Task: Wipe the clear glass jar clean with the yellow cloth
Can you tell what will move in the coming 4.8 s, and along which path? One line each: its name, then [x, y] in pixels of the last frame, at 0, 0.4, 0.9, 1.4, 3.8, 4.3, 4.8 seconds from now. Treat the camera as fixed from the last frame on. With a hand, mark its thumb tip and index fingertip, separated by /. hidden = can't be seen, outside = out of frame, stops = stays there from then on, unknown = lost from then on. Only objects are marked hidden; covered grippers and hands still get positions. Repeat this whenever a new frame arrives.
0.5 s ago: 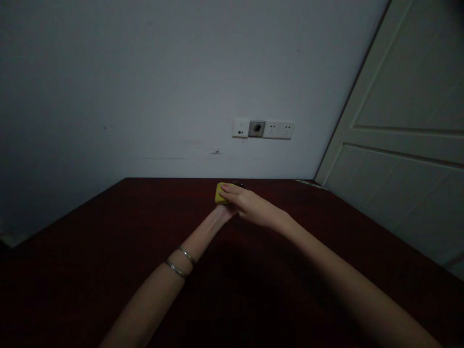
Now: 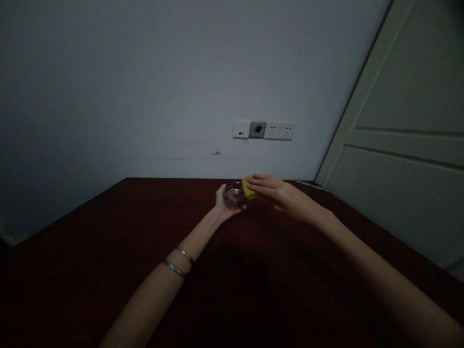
clear glass jar: [234, 195] [237, 200] [225, 194] [223, 194] hidden [227, 196] [225, 193]
yellow cloth: [251, 187] [244, 182] [236, 190] [230, 194] [222, 202] [227, 182] [229, 197]
left hand: [230, 184]/[243, 190] [232, 184]/[246, 193] [218, 187]/[227, 188] [217, 188]/[228, 186] unknown
right hand: [272, 198]/[246, 186] [245, 194]/[229, 187] [253, 210]/[229, 189] [244, 204]/[227, 185] [224, 203]/[214, 191] [229, 185]/[224, 182] [236, 205]/[221, 198]

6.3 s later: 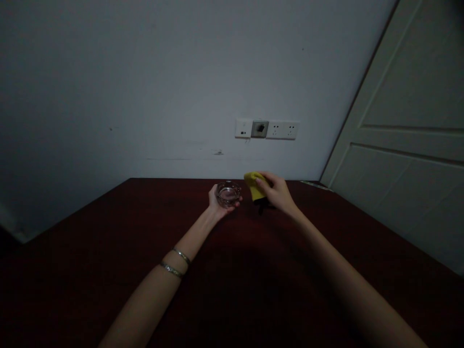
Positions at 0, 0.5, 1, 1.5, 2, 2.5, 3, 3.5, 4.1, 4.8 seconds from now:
clear glass jar: [228, 194] [227, 194] [233, 198] [235, 202] [237, 199] [234, 190] [234, 192] [235, 195] [229, 195] [233, 191]
yellow cloth: [256, 189] [255, 211] [271, 193] [268, 210] [263, 207] [252, 202] [263, 193] [262, 188] [237, 184] [245, 182]
left hand: [223, 185]/[238, 187] [222, 183]/[239, 186] [231, 185]/[249, 190] [233, 184]/[247, 201] [228, 181]/[246, 194] [225, 178]/[241, 184] [226, 180]/[241, 189] [227, 180]/[242, 192] [223, 179]/[234, 189] [226, 176]/[237, 189]
right hand: [256, 179]/[251, 175] [251, 203]/[248, 200] [262, 175]/[252, 180] [243, 194]/[245, 203] [242, 189]/[247, 196] [237, 181]/[248, 188] [249, 164]/[261, 180] [263, 158]/[267, 172] [234, 189]/[234, 176] [245, 181]/[237, 168]

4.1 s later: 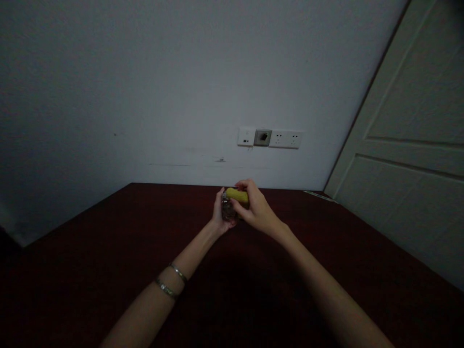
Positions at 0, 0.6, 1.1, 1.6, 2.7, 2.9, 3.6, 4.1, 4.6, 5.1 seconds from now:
clear glass jar: [230, 207] [234, 202] [234, 203] [234, 202] [234, 200] [237, 201] [236, 199] stops
yellow cloth: [239, 197] [247, 195] [250, 200] [244, 200] [243, 193] [250, 198] stops
right hand: [235, 203]/[236, 189] [247, 194]/[238, 180] [243, 199]/[236, 184] [234, 199]/[229, 186] [234, 199]/[230, 184] [238, 188]/[236, 179] [240, 191]/[236, 181] [243, 186]/[239, 178] [239, 191]/[236, 179] [240, 190]/[237, 179]

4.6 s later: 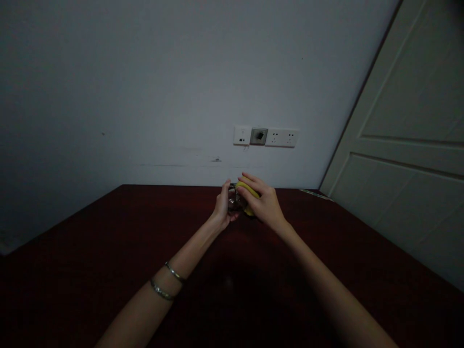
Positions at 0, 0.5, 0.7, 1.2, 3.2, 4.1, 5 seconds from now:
yellow cloth: [248, 196] [248, 197] [240, 191] [244, 195] [250, 192] [258, 191] [258, 203]
right hand: [238, 190]/[234, 178] [238, 189]/[235, 178] [235, 198]/[227, 184] [237, 200]/[230, 185] [240, 195]/[233, 183] [252, 182]/[248, 168] [239, 211]/[238, 177]

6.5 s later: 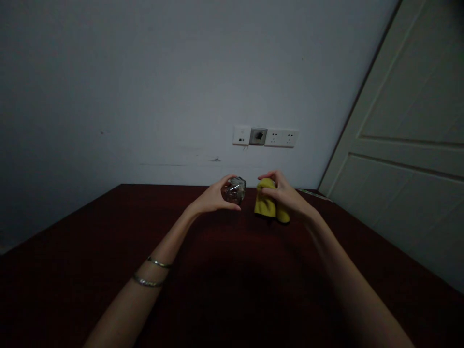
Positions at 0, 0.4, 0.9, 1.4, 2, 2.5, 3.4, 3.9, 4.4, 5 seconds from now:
yellow cloth: [268, 200] [257, 191] [251, 184] [253, 184] [254, 184] [255, 184] [255, 187] [258, 191] [264, 189] [254, 202]
left hand: [240, 210]/[239, 178] [246, 211]/[245, 177] [245, 208]/[244, 176] [248, 206]/[245, 174] [250, 207]/[245, 176] [250, 201]/[244, 177] [252, 204]/[246, 178] [251, 208]/[249, 175] [251, 201]/[247, 183] [243, 185]/[243, 193]
right hand: [261, 190]/[263, 178] [250, 180]/[249, 175] [243, 187]/[238, 178] [245, 181]/[240, 174] [249, 182]/[243, 173] [248, 181]/[244, 173] [247, 178]/[243, 171] [254, 173]/[249, 170] [261, 171]/[254, 167] [236, 207]/[239, 172]

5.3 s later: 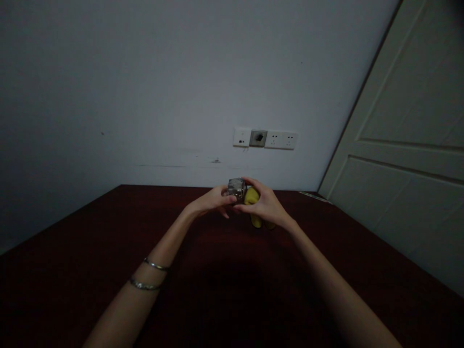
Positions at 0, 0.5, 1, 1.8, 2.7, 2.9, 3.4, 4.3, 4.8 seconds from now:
yellow cloth: [254, 205] [256, 213] [259, 197] [255, 196] [252, 194] [252, 190] [242, 184] stops
left hand: [239, 203]/[243, 192] [242, 213]/[242, 186] [248, 216]/[247, 182] [251, 210]/[245, 184] [250, 214]/[248, 180] [249, 213]/[246, 177] [242, 205]/[239, 173] [236, 202]/[240, 174] [243, 207]/[240, 177]
right hand: [237, 207]/[240, 179] [238, 201]/[237, 182] [251, 181]/[266, 171] [251, 184]/[254, 184] [249, 181]/[244, 175] [246, 186]/[241, 177] [233, 187]/[231, 180] [230, 192]/[223, 183] [234, 187]/[229, 179]

